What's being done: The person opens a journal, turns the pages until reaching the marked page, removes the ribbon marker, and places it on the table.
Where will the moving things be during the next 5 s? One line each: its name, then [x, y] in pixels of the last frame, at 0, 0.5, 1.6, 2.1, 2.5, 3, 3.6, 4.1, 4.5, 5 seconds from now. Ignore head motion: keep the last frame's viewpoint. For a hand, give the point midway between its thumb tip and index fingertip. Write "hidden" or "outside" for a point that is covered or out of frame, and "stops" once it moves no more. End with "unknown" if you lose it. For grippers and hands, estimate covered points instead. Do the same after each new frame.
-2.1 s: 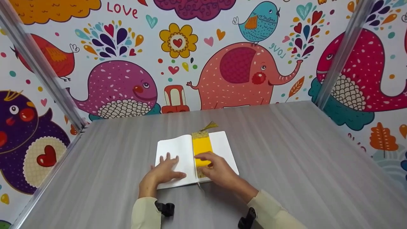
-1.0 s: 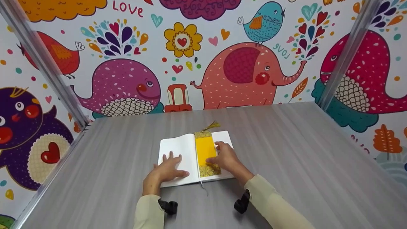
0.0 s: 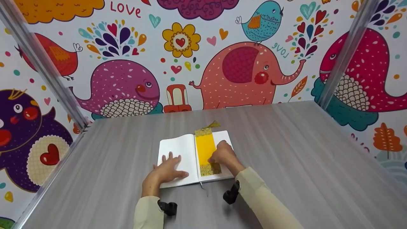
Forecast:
yellow bookmark with tassel: [207, 151] [205, 150] [221, 141] [239, 134] [254, 131] [272, 133] [295, 133] [298, 140] [301, 150] [298, 151]
right hand: [214, 158] [213, 157] [230, 144] [247, 138] [262, 134] [279, 136] [302, 139] [306, 145] [308, 155] [307, 157]

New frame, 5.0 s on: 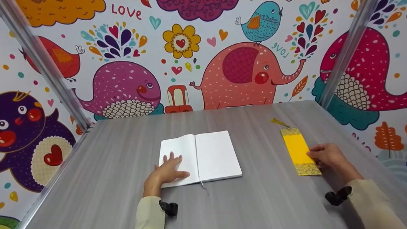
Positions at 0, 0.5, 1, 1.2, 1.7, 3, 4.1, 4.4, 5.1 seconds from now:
right hand: [308, 156] [305, 156] [305, 151] [301, 148] [283, 145] [241, 146] [232, 158] stops

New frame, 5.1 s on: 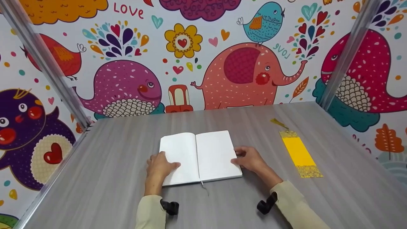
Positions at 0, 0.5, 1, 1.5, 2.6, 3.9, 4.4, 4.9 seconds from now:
green hardcover journal: [198, 158] [198, 158] [198, 158] [198, 157] [200, 155] [204, 154] [209, 153] [212, 152]
left hand: [171, 161] [162, 166] [158, 166] [159, 159] [167, 147] [177, 138] [187, 135] [202, 141]
right hand: [232, 159] [232, 159] [233, 159] [233, 159] [233, 159] [233, 159] [234, 153] [236, 150]

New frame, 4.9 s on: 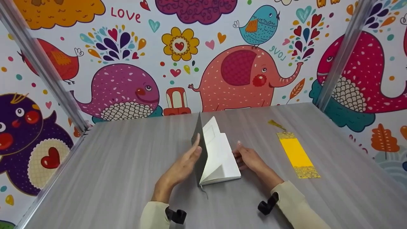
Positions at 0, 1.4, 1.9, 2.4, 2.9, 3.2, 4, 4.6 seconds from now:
left hand: [199, 143] [221, 172] [220, 177] stops
right hand: [234, 152] [233, 153] [233, 157] stops

